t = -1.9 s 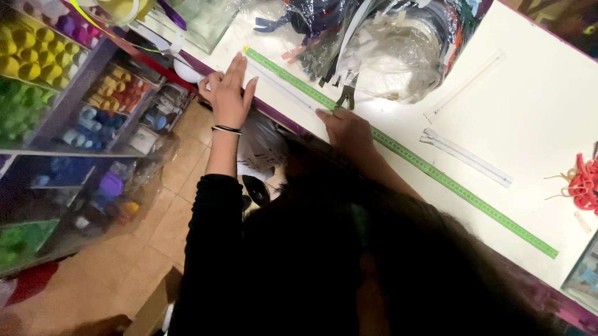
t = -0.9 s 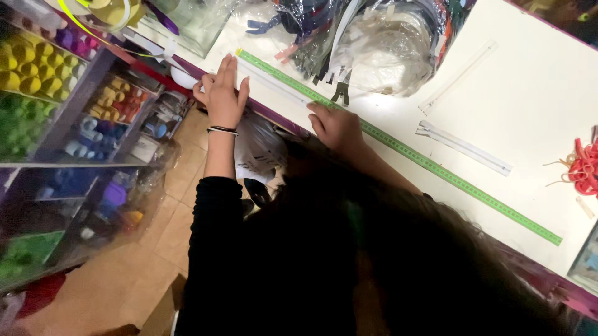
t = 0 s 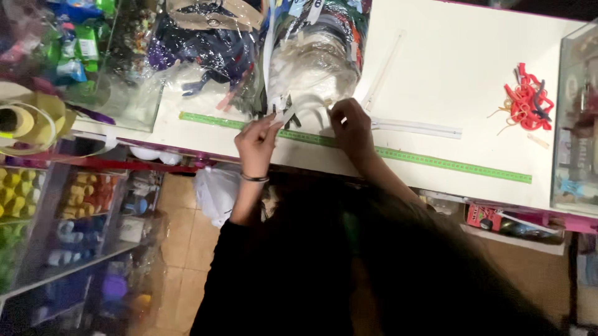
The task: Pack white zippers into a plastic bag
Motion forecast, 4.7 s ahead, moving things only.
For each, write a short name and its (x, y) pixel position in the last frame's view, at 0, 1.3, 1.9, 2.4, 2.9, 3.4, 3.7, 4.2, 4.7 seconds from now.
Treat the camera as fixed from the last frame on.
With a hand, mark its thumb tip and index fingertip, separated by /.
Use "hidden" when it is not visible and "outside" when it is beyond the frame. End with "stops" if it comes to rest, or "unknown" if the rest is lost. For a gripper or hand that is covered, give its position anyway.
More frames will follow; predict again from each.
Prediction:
white zipper: (417, 129) (416, 146) (387, 122) (302, 139) (245, 154) (239, 142) (230, 157) (235, 151) (224, 142)
left hand: (283, 124)/(276, 116) (381, 136)/(381, 134) (364, 137)/(362, 142) (265, 135)/(262, 137) (267, 168)/(267, 164) (238, 160)/(235, 164) (182, 156)/(180, 162) (198, 147)/(195, 150) (209, 142)/(181, 128)
right hand: (330, 111)/(334, 114) (379, 142)/(387, 145) (366, 145)/(362, 147) (340, 142)/(344, 146) (277, 163)/(278, 157) (255, 166)/(263, 158) (262, 163)/(267, 163) (262, 161)/(257, 158) (260, 162)/(252, 151)

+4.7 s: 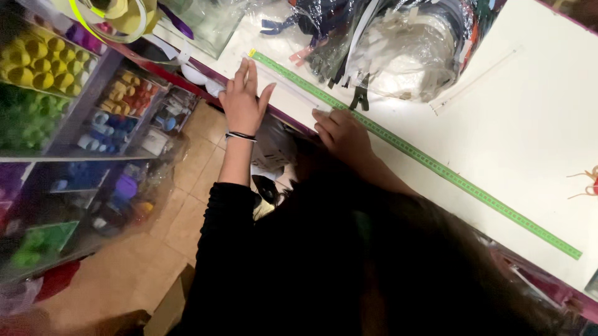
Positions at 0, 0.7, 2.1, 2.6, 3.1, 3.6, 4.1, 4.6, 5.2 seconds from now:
cream zipper: (477, 80) (477, 80) (475, 87) (463, 113) (442, 105) (436, 118) (389, 109) (360, 111) (308, 113)
left hand: (274, 86)/(252, 60) (273, 88)/(254, 61) (421, 125)/(428, 117) (442, 144)/(441, 140) (436, 149)/(439, 146) (416, 137)/(420, 131) (360, 127)/(366, 124) (321, 134)/(321, 126) (266, 111)/(267, 106)
right hand: (318, 125)/(315, 112) (325, 125)/(322, 116) (448, 131)/(448, 122) (460, 158)/(464, 149) (440, 157)/(438, 150) (414, 134)/(418, 143) (363, 127)/(365, 133) (321, 139)/(328, 137) (347, 130)/(355, 135)

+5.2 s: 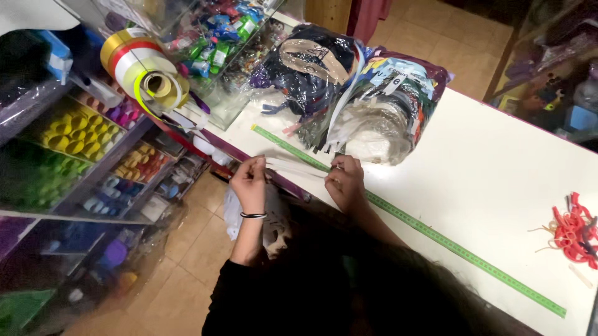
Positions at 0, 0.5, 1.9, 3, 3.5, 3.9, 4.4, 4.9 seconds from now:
cream zipper: (297, 170) (300, 159) (293, 158) (288, 152) (347, 142) (383, 136) hidden hidden
left hand: (262, 161)/(263, 156) (318, 178)/(308, 171) (279, 153)/(272, 153) (266, 151)/(265, 145) (314, 157)/(316, 157) (365, 157)/(368, 136) (362, 171)/(365, 165) (394, 140)/(400, 114)
right hand: (325, 177)/(332, 180) (321, 179)/(317, 177) (320, 177)/(320, 176) (312, 178)/(312, 168) (359, 170)/(360, 169) (390, 166)/(392, 148) (371, 150)/(366, 144) (362, 138)/(373, 126)

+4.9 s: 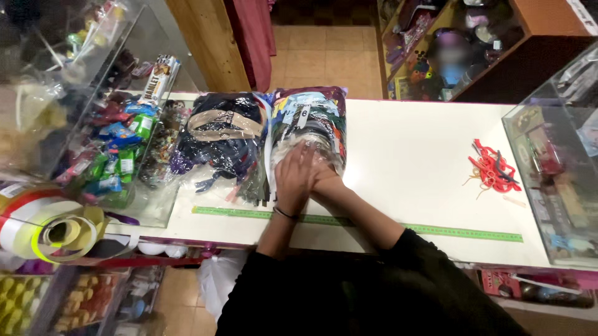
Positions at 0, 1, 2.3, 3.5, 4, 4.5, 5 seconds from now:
labelled plastic bag of white and multicolored zippers: (307, 138) (396, 161) (391, 157) stops
olive green zipper: (292, 195) (292, 195) (292, 195) (301, 162) (306, 162) stops
salmon pink zipper: (233, 193) (233, 193) (233, 193) (288, 158) (298, 158) stops
bunch of green, white and blue zippers: (263, 170) (263, 170) (265, 154) (311, 163) (314, 161) stops
left hand: (320, 168)/(313, 146) (419, 207)/(424, 200) (284, 176)/(270, 160) (281, 179)/(278, 174) (303, 175)/(295, 168) (304, 183)/(302, 174) (314, 194)/(305, 174)
right hand: (293, 176)/(299, 161) (382, 191)/(388, 180) (355, 227)/(353, 218) (310, 192)/(307, 179) (309, 193)/(314, 177) stops

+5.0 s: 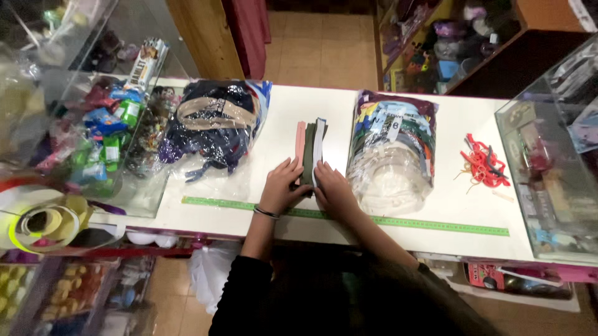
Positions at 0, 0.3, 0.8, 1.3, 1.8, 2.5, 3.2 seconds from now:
left hand: (314, 187)/(305, 167) (305, 178)/(293, 156) (287, 171)/(281, 161) (288, 170)/(275, 159) (314, 190)/(313, 167) (315, 192)/(314, 174) (315, 195)/(312, 168)
right hand: (312, 188)/(312, 166) (324, 179)/(327, 156) (323, 181)/(326, 160) (316, 182)/(321, 159) (309, 186)/(313, 161) (307, 186)/(309, 163) (312, 184)/(311, 165)

